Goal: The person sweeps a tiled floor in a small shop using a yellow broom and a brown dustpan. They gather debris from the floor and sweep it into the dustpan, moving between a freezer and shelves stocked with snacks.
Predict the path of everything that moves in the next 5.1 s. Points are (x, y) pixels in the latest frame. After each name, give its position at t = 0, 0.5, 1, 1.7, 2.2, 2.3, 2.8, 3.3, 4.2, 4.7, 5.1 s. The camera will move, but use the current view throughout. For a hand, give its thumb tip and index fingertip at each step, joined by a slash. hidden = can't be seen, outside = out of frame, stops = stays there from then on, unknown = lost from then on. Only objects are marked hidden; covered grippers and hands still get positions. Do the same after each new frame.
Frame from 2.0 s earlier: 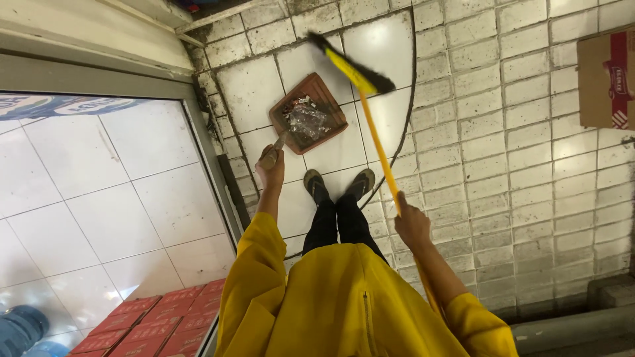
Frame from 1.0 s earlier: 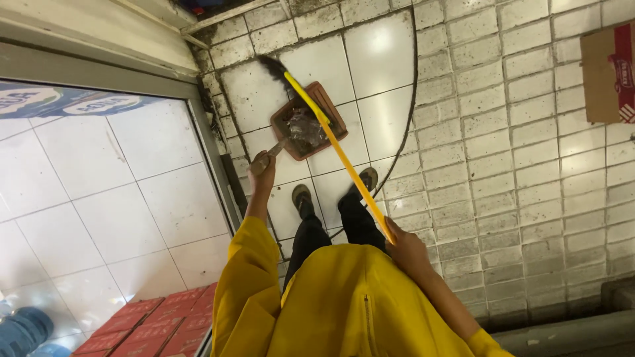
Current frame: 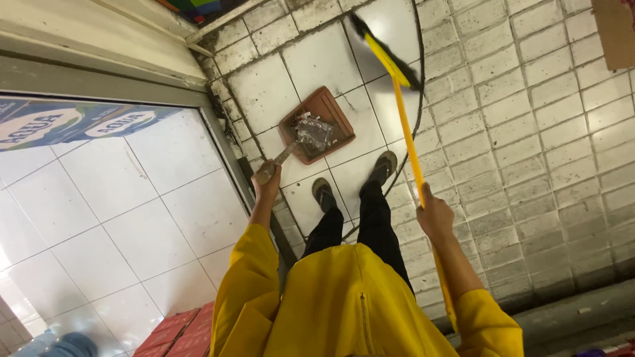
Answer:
yellow broom with black bristles: (401, 104) (342, 142) (330, 140) (326, 151) (341, 112) (341, 121) (338, 133) (330, 121) (306, 100) (308, 101) (290, 80)
brown dustpan with wooden handle: (315, 127) (308, 135) (298, 141) (289, 148) (295, 146) (294, 146) (294, 149) (292, 150) (279, 145) (288, 146) (285, 149)
left hand: (278, 166)/(274, 163) (278, 171)/(274, 169) (272, 183)/(268, 182) (271, 192)/(267, 189) (257, 196)/(267, 197) (256, 194)/(277, 196) (273, 193)/(277, 197) (269, 189)/(271, 194) (273, 182)/(272, 188) (266, 176)/(273, 174) (272, 176)/(250, 187)
right hand: (419, 211)/(423, 188) (395, 250)/(396, 225) (385, 224)/(382, 202) (383, 237)/(381, 213) (411, 214)/(405, 189) (410, 209)/(404, 185) (418, 197)/(409, 174) (421, 180)/(410, 159) (406, 151)/(396, 132) (399, 152)/(388, 133) (393, 133)/(379, 114)

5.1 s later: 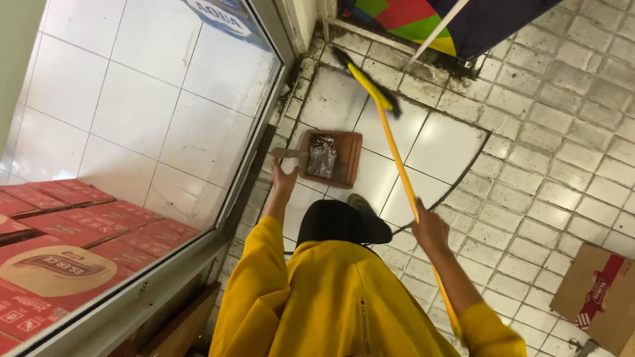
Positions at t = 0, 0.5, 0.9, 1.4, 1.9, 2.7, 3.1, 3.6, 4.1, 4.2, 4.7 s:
yellow broom with black bristles: (385, 122) (346, 120) (360, 147) (378, 143) (328, 123) (344, 143) (341, 130) (375, 184) (318, 204) (304, 199) (380, 194)
brown dustpan with wooden handle: (327, 158) (323, 156) (320, 156) (319, 161) (298, 179) (288, 177) (290, 169) (299, 144) (341, 102) (349, 99) (347, 109)
left hand: (301, 167)/(276, 157) (292, 168)/(292, 168) (283, 177)/(286, 180) (266, 185)/(269, 189) (230, 223)/(232, 223) (211, 225)/(213, 225) (206, 222)/(207, 224) (205, 204)/(207, 208) (221, 182)/(228, 179) (226, 177)/(234, 175) (233, 178)/(239, 179)
right hand: (416, 223)/(418, 201) (385, 188)/(383, 173) (420, 233)/(411, 209) (409, 255)/(412, 231) (340, 204)/(348, 191) (348, 230)/(355, 224) (342, 187)/(345, 186) (371, 274)/(377, 268) (337, 295)/(341, 279) (324, 277)/(329, 263) (385, 276)/(390, 263)

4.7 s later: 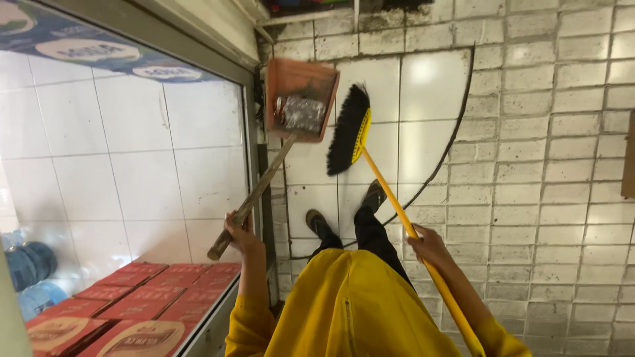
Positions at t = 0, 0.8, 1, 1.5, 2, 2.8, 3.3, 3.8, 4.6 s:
yellow broom with black bristles: (372, 166) (372, 161) (377, 157) (360, 91) (352, 129) (381, 167) (379, 172) (425, 138) (433, 136)
brown dustpan with wooden handle: (300, 102) (300, 120) (297, 122) (297, 130) (292, 138) (296, 121) (314, 106) (332, 131) (346, 130)
left hand: (225, 215)/(233, 213) (215, 184)/(217, 186) (213, 171)/(215, 174) (211, 175)/(212, 178) (216, 178)/(216, 180) (207, 167)/(208, 171) (225, 149)/(225, 151) (258, 161)/(256, 164) (288, 151)/(283, 155)
right hand: (408, 242)/(410, 227) (387, 235)/(392, 230) (382, 252)/(392, 245) (362, 151)/(367, 150) (351, 221)/(362, 217) (374, 257)/(383, 250) (387, 251)/(392, 238) (435, 236)/(441, 223) (451, 243)/(455, 234)

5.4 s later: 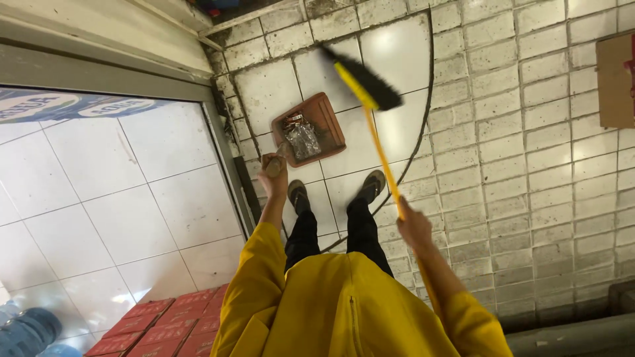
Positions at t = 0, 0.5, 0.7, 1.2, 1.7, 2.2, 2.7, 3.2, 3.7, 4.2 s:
yellow broom with black bristles: (372, 126) (372, 105) (351, 133) (358, 118) (307, 155) (352, 157) (337, 137) (291, 167) (316, 170) (388, 168)
brown dustpan with wooden handle: (307, 132) (303, 134) (302, 135) (299, 137) (290, 142) (283, 148) (275, 156) (270, 158) (269, 159) (281, 163)
left hand: (279, 159)/(277, 158) (281, 158)/(277, 157) (279, 158)/(277, 157) (270, 167)/(269, 165) (265, 172)/(262, 170) (254, 180)/(254, 177) (244, 188)/(244, 188) (240, 189)/(240, 192) (242, 190)/(241, 191) (247, 191)/(242, 188)
right hand: (399, 218)/(401, 197) (409, 223)/(410, 202) (381, 226)/(383, 208) (393, 238)/(394, 217) (366, 275)/(367, 252) (373, 258)/(377, 239) (370, 256)/(374, 234) (344, 284)/(348, 261) (348, 263)/(353, 243) (391, 277)/(400, 256)

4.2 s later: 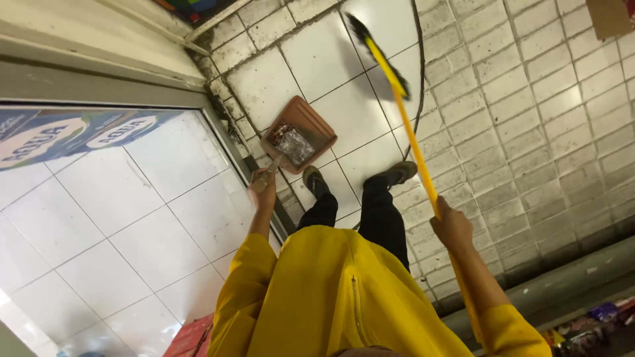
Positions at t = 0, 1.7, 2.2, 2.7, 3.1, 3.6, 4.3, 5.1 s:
yellow broom with black bristles: (404, 116) (330, 127) (352, 87) (324, 100) (304, 97) (290, 87) (278, 78) (279, 73)
brown dustpan with wooden handle: (298, 137) (295, 138) (290, 136) (283, 146) (273, 147) (269, 143) (243, 144) (259, 141)
left hand: (271, 171)/(265, 170) (270, 173)/(290, 178) (282, 173)/(284, 179) (271, 176)/(288, 175) (279, 172)/(282, 174) (277, 180)/(278, 183) (195, 182)/(231, 193) (262, 169)/(261, 174)
right hand: (432, 221)/(436, 200) (402, 195)/(398, 176) (450, 163)/(440, 145) (433, 163)/(424, 144) (407, 149)/(399, 131) (391, 131)/(384, 115) (387, 114)/(380, 97) (379, 105)/(374, 89)

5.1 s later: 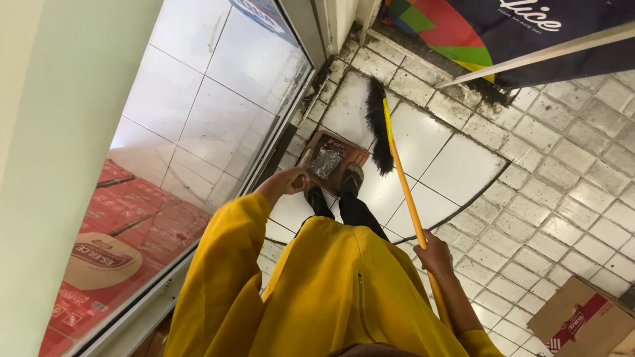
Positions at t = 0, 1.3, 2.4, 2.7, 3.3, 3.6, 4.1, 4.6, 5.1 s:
yellow broom with black bristles: (394, 152) (397, 182) (392, 158) (388, 162) (373, 213) (326, 254) (338, 235) (313, 271) (351, 283)
brown dustpan with wooden handle: (330, 162) (351, 185) (319, 211) (304, 226) (298, 242) (296, 245) (294, 253) (294, 258) (306, 261)
left hand: (308, 176)/(303, 176) (288, 187)/(285, 199) (277, 285)/(284, 290) (266, 291)/(274, 296) (263, 279)/(268, 282) (265, 275)/(271, 278) (270, 280)/(271, 280) (265, 294)/(267, 288) (270, 317)/(275, 308)
right hand: (416, 249)/(423, 233) (406, 276)/(415, 259) (435, 227)/(434, 206) (433, 237)/(434, 215) (411, 290)/(413, 268) (388, 332)/(385, 307) (397, 324)/(393, 296) outside/(389, 350) outside/(412, 356)

